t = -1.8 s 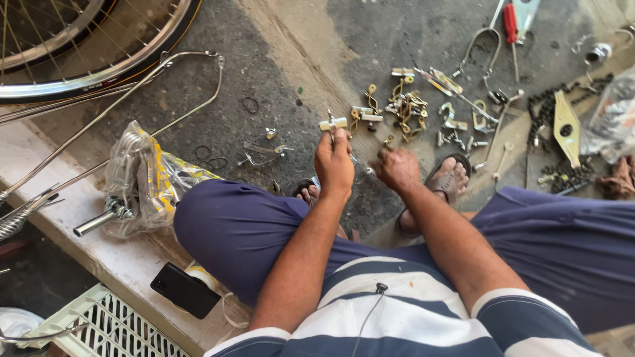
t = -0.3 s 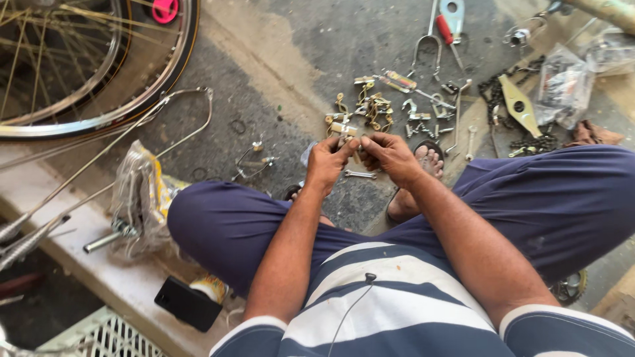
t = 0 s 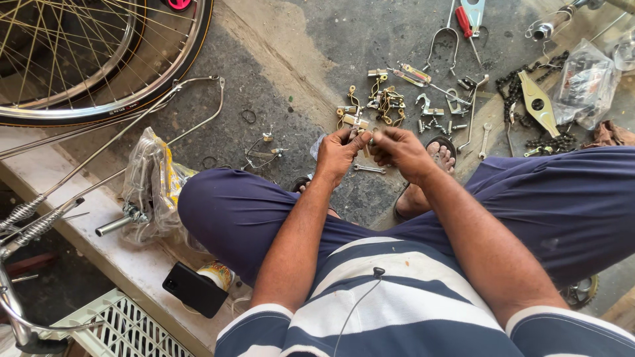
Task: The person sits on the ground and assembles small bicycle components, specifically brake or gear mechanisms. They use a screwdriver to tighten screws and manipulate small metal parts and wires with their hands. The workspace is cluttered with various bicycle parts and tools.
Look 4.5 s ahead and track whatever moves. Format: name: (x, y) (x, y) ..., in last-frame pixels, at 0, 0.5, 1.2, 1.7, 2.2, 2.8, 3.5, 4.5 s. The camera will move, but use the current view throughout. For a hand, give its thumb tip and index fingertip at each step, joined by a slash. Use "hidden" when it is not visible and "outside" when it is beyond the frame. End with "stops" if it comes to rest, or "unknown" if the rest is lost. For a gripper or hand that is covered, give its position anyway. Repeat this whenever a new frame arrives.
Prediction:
metal-backed brake pad: (366, 147) (364, 147) (365, 148) (370, 140) (374, 131) (368, 131) (362, 133) (357, 134)
left hand: (370, 135)/(363, 144) (371, 137)/(364, 141) (372, 137)/(365, 140) (365, 134)/(366, 135) (364, 138)/(372, 141) (362, 145)/(356, 125) (357, 143)/(348, 124) (364, 148)/(355, 126)
right hand: (374, 136)/(370, 142) (381, 138)/(378, 133) (378, 140)/(375, 136) (375, 142)/(370, 139) (375, 134)/(375, 126) (374, 139)/(371, 129) (376, 135)/(370, 128) (365, 139)/(363, 132)

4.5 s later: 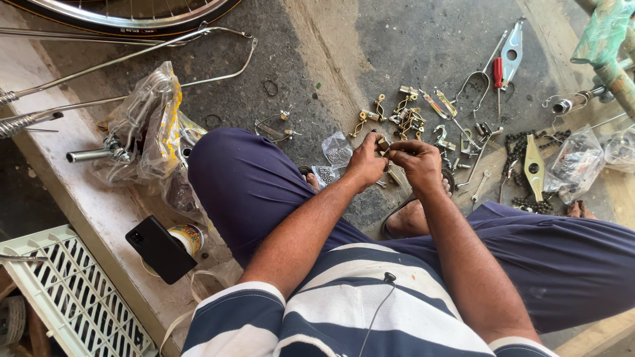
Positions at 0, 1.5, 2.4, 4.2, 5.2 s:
short chrome brake stirrup assembly: (381, 148) (385, 145) (383, 136) hidden (393, 123)
metal-backed brake pad: (384, 146) (388, 142) (387, 134) hidden (395, 120)
left hand: (386, 161)/(383, 138) (391, 157)/(385, 132) (385, 148)/(382, 127) (407, 135)/(397, 120) (400, 125)/(394, 119)
right hand: (392, 153)/(391, 146) (397, 154)/(394, 153) (390, 139)/(396, 143) (366, 131)/(370, 125) (390, 174)/(392, 176)

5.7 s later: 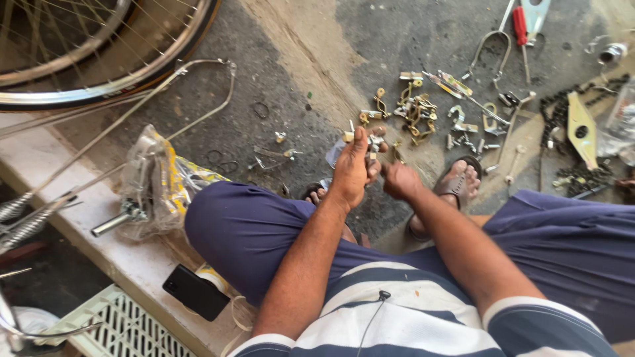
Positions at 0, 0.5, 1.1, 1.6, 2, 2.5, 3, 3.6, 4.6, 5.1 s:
short chrome brake stirrup assembly: (365, 142) (382, 153) (386, 162) (388, 156) (382, 148) (389, 160) (390, 161) (390, 154) (384, 158) (387, 162)
small double-ended spanner: (388, 167) (400, 155) (398, 178) (393, 166) (395, 168) (396, 170) (401, 166) (408, 161) (396, 164) (398, 160)
metal-backed brake pad: (375, 142) (389, 155) (392, 160) (392, 160) (392, 160) (391, 160) (392, 157) (392, 154) (387, 157) (388, 161)
left hand: (356, 132)/(382, 132) (377, 139)/(396, 148) (377, 139)/(397, 155) (386, 142)/(394, 165) (394, 163)/(397, 167) (380, 139)/(389, 158) (390, 150)/(394, 161) (379, 139)/(391, 153) (374, 138)/(387, 152) (389, 149)/(395, 166)
right hand: (387, 176)/(385, 169) (426, 154)/(404, 146) (405, 190)/(398, 183) (417, 169)/(408, 156) (395, 186)/(390, 174) (407, 172)/(416, 168) (403, 173)/(411, 162) (411, 173)/(422, 168) (396, 170)/(405, 180) (396, 168)/(432, 167)

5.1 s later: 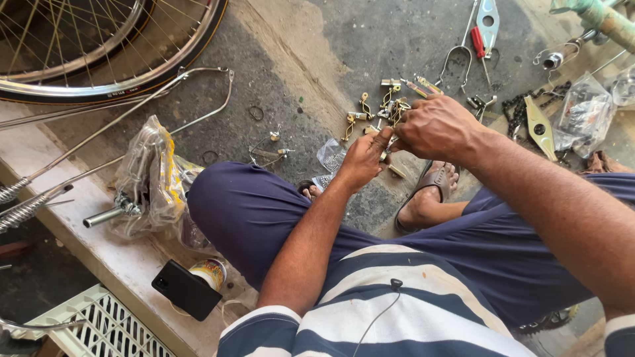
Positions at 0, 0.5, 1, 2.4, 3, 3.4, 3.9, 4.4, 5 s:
short chrome brake stirrup assembly: (384, 142) (385, 148) (384, 141) (383, 144) (380, 154) (199, 94) hidden hidden hidden
chrome brake stirrup with long rod: (426, 88) (426, 88) (426, 88) (426, 88) (426, 88) (426, 88) (426, 88) (426, 88) (452, 66)
small double-ended spanner: (394, 139) (390, 155) (388, 146) (389, 146) (388, 156) (364, 164) (376, 196) stops
metal-backed brake pad: (385, 143) (386, 147) hidden hidden hidden (204, 96) hidden hidden hidden
left hand: (386, 128)/(391, 148) (383, 126)/(386, 145) (391, 132)/(389, 151) (387, 129)/(385, 149) (380, 134)/(375, 142) (223, 104)/(214, 92) (250, 183)/(244, 176) (229, 206)/(223, 206) (257, 166)/(247, 155)
right hand: (393, 145)/(425, 142) (394, 156)/(393, 172) (391, 153)/(410, 145) (390, 153)/(412, 152) (383, 158)/(400, 158) (370, 169)/(376, 168) (386, 199)/(384, 199) (425, 129)/(429, 120) (457, 72)/(452, 60)

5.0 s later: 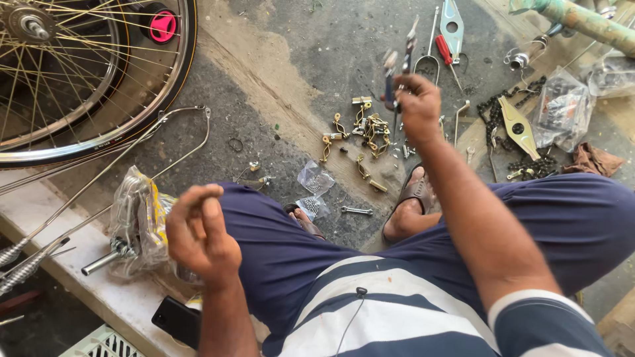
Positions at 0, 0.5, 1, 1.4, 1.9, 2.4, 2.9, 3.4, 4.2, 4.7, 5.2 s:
chrome brake stirrup with long rod: (397, 84) (406, 100) (377, 115) (376, 123) (379, 126) (347, 144) (287, 151) (280, 139) (324, 156) (325, 160) (325, 163)
metal-backed brake pad: (334, 136) (334, 136) (334, 136) (334, 136) (334, 136) (334, 136) (334, 136) (337, 146) (343, 166) (344, 170) (342, 172)
left hand: (199, 207)/(189, 198) (266, 284)/(255, 278) (272, 301)/(261, 295) (283, 288)/(274, 278) outside/(270, 355) (202, 281)/(197, 273) (279, 126)/(290, 129) (291, 130)/(293, 132) (340, 152)/(343, 156) (343, 156)/(344, 160) (345, 158)/(344, 162)
right hand: (400, 90)/(393, 80) (408, 103)/(404, 89) (385, 114)/(379, 104) (382, 119)/(378, 111) (385, 122)/(380, 114) (352, 145)/(343, 141) (357, 138)/(357, 137) (331, 140)/(330, 138) (350, 162)/(352, 159) (354, 160)/(351, 165) (357, 165)/(352, 161)

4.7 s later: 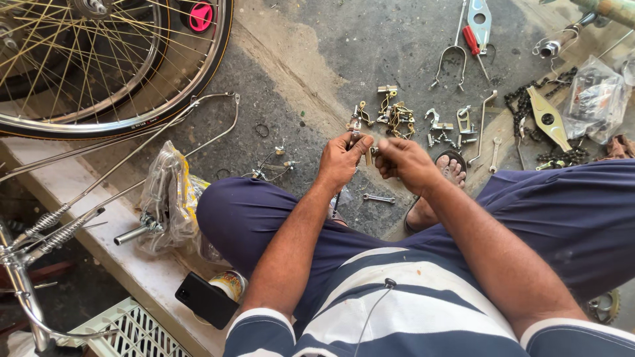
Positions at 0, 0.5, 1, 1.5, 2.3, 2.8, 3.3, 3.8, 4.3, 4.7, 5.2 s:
chrome brake stirrup with long rod: (351, 144) (351, 147) (353, 145) (351, 146) (350, 141) (356, 161) (361, 159) (359, 160) (347, 162) (342, 172) (346, 172)
metal-backed brake pad: (369, 155) (367, 157) (367, 155) (368, 156) (366, 153) (384, 127) (365, 129) (363, 127) (353, 124) (341, 140) (341, 143)
left hand: (371, 138)/(370, 144) (372, 140)/(370, 146) (370, 139)/(368, 145) (369, 138)/(366, 151) (365, 136)/(365, 147) (362, 142)/(370, 143) (369, 141)/(377, 150) (365, 140)/(362, 125) (354, 139)/(349, 117) (345, 155)/(336, 139) (349, 153)/(340, 141)
right hand: (380, 143)/(377, 149) (383, 149)/(379, 146) (380, 149)/(374, 148) (377, 151)/(374, 149) (381, 146)/(372, 152) (389, 138)/(388, 135) (372, 137)/(370, 129) (376, 133)/(372, 126) (400, 143)/(390, 134) (384, 147)/(378, 138) (354, 151)/(347, 145)

